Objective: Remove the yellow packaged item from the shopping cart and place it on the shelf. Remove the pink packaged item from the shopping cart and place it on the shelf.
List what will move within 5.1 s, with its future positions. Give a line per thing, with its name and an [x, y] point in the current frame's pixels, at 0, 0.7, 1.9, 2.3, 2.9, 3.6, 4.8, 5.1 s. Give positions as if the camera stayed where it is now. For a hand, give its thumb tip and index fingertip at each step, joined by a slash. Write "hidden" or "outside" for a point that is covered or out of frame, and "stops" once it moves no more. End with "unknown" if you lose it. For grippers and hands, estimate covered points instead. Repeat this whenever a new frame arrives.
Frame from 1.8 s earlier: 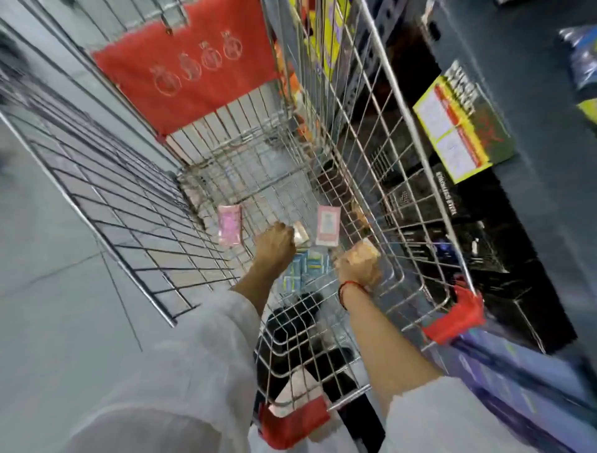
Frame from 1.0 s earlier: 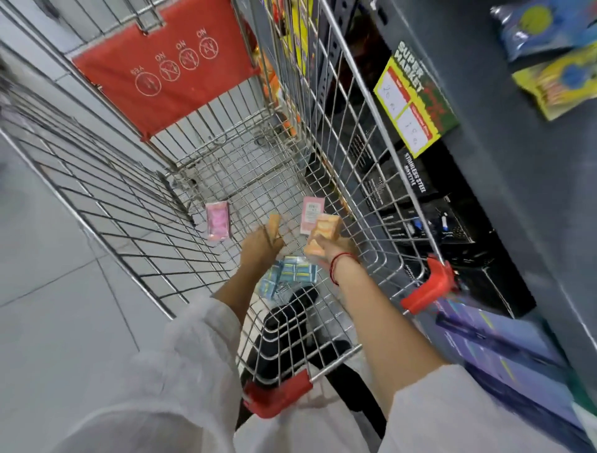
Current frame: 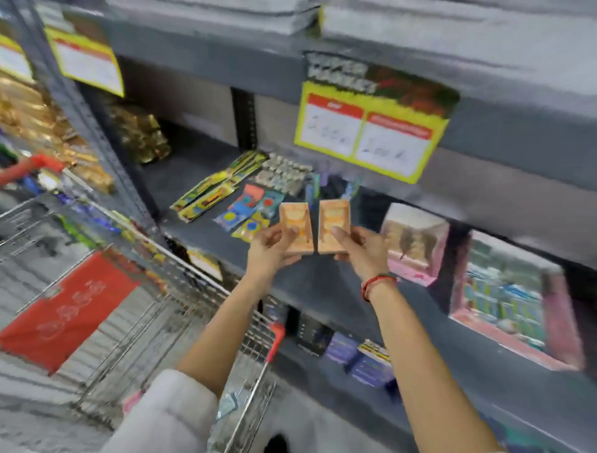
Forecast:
yellow-orange small box: [296, 228] [414, 232] [415, 231] [403, 233] stops
yellow-orange small box: [334, 226] [479, 234] [464, 241] [406, 259] stops
pink small box: [132, 403] [132, 403] [132, 403] [132, 403] [132, 403] [142, 391] [172, 327] [220, 269]
pink small box: [226, 350] [226, 350] [226, 350] [226, 350] [226, 350] [222, 347] [206, 308] [261, 259]
left hand: [295, 230]/[296, 230] [412, 247]/[404, 239] [400, 248]/[398, 236] [262, 262]/[260, 251] [184, 370]/[164, 361] [157, 401]/[130, 409] [180, 341]/[179, 343] [221, 279]/[223, 280]
right hand: [334, 229]/[336, 239] [439, 251]/[443, 239] [436, 262]/[441, 234] [285, 256]/[283, 244] [202, 352]/[201, 343] [205, 370]/[223, 330] [210, 310]/[214, 317] [267, 261]/[274, 279]

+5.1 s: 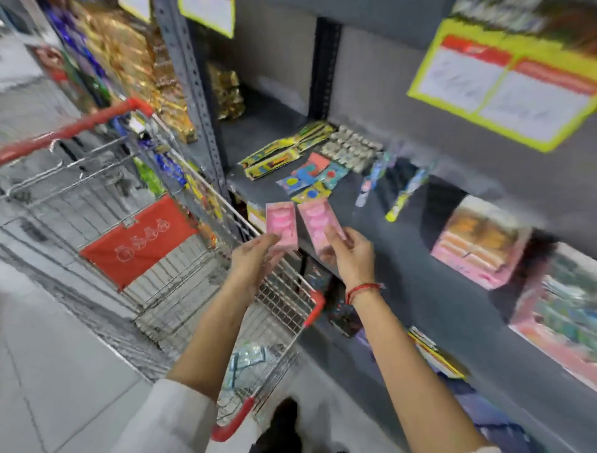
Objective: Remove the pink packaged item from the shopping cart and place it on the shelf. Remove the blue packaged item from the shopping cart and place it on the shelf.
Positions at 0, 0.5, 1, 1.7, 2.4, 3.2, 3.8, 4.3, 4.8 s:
pink small box: [282, 225] [443, 225] [487, 222] [478, 216] stops
pink small box: [321, 225] [489, 244] [514, 236] [512, 232] stops
blue striped packet: [230, 372] [230, 372] [230, 372] [230, 372] [230, 372] [234, 352] [238, 336] [276, 256] [498, 261]
blue striped packet: [250, 356] [250, 356] [250, 356] [250, 356] [250, 356] [241, 356] [256, 318] [316, 248] [567, 288]
left hand: [278, 236]/[279, 238] [440, 234]/[426, 222] [482, 244]/[487, 221] [443, 216]/[442, 198] [219, 281]/[218, 279] [237, 365]/[221, 367] [235, 336]/[228, 342] [275, 258]/[282, 257] [497, 266]/[494, 260]
right hand: [326, 228]/[330, 247] [513, 248]/[502, 257] [509, 258]/[520, 234] [477, 226]/[482, 217] [250, 276]/[249, 275] [253, 354]/[251, 335] [256, 318]/[259, 321] [315, 245]/[317, 251] [571, 277]/[580, 300]

